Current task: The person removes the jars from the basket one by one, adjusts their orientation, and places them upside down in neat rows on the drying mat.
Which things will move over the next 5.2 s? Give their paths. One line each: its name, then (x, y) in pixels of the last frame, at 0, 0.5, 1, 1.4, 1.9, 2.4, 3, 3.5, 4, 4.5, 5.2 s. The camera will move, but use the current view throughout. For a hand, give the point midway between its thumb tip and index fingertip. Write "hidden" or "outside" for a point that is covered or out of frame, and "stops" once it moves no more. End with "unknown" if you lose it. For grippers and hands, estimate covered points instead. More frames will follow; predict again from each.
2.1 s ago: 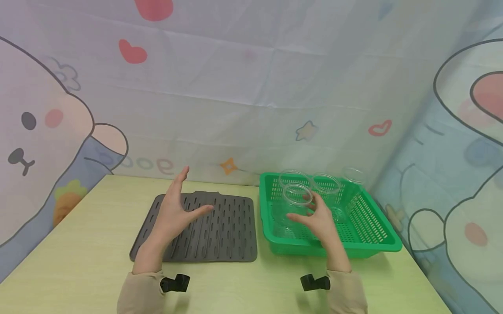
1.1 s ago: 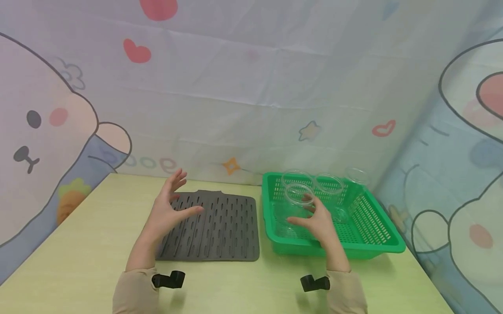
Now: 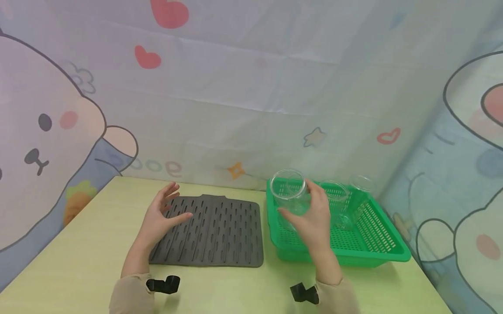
clear plastic jar: (289, 202) (252, 191) (228, 201) (226, 204) (224, 210) (226, 210) (216, 205) (215, 196) (218, 198) (220, 199) (220, 195)
right hand: (287, 192) (245, 185) (218, 195) (214, 200) (213, 206) (214, 207) (213, 204) (225, 208) (225, 199) (226, 198) (228, 191)

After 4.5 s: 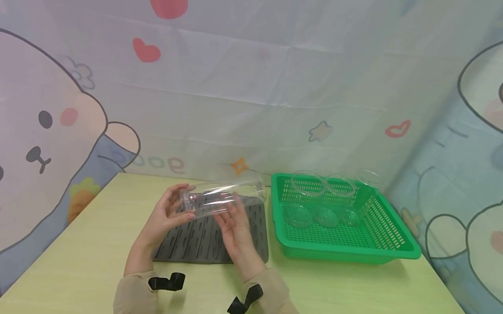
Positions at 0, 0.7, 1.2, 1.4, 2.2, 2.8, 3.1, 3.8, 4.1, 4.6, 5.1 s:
clear plastic jar: (223, 196) (224, 192) (232, 183) (237, 182) (246, 185) stops
left hand: (194, 197) (182, 192) (168, 197) (164, 201) (157, 207) stops
right hand: (229, 195) (232, 188) (239, 181) (240, 180) (248, 184) (249, 186) (250, 185) (249, 184) (249, 184) (250, 184) (251, 188)

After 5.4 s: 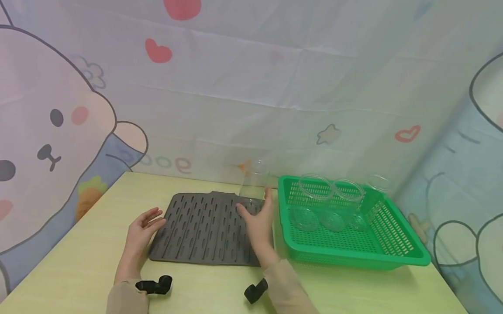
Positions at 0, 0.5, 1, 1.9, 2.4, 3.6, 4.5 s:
right hand: (252, 191) (257, 183) (281, 176) (347, 165) (380, 166) (365, 188) (369, 182)

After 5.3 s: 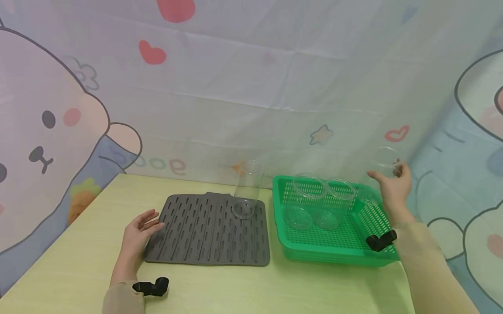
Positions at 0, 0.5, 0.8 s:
tall clear plastic jar: (376, 181) (366, 165) (353, 160)
right hand: (373, 163) (360, 153) (346, 150)

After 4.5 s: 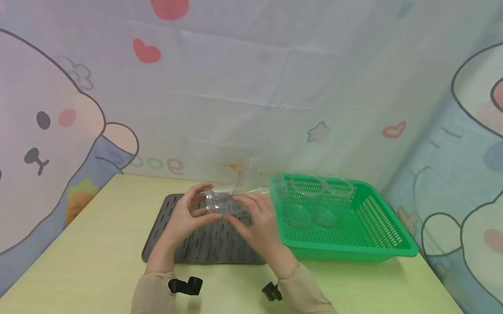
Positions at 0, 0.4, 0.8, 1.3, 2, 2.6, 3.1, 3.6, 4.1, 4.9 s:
tall clear plastic jar: (246, 194) (241, 187) (240, 187) (244, 189) (245, 190) (241, 189) (232, 184) (224, 182) (216, 186) (214, 189)
left hand: (216, 197) (211, 193) (210, 192) (214, 193) (214, 193) (190, 189) (169, 197) (165, 203) (159, 207) (159, 209)
right hand: (229, 204) (245, 204) (250, 196) (251, 187) (252, 186) (248, 188) (237, 186) (226, 185) (219, 186) (219, 188)

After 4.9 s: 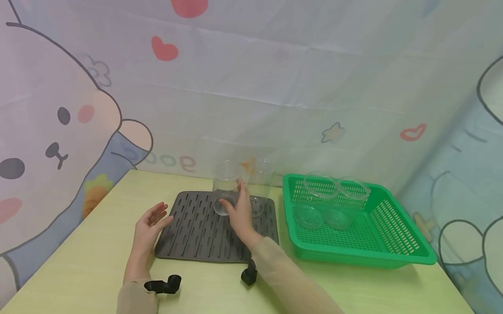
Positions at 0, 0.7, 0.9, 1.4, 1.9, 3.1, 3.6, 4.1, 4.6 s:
right hand: (231, 187) (231, 181) (231, 182) (231, 183) (230, 186) (253, 177) (296, 165) (334, 160) (358, 165)

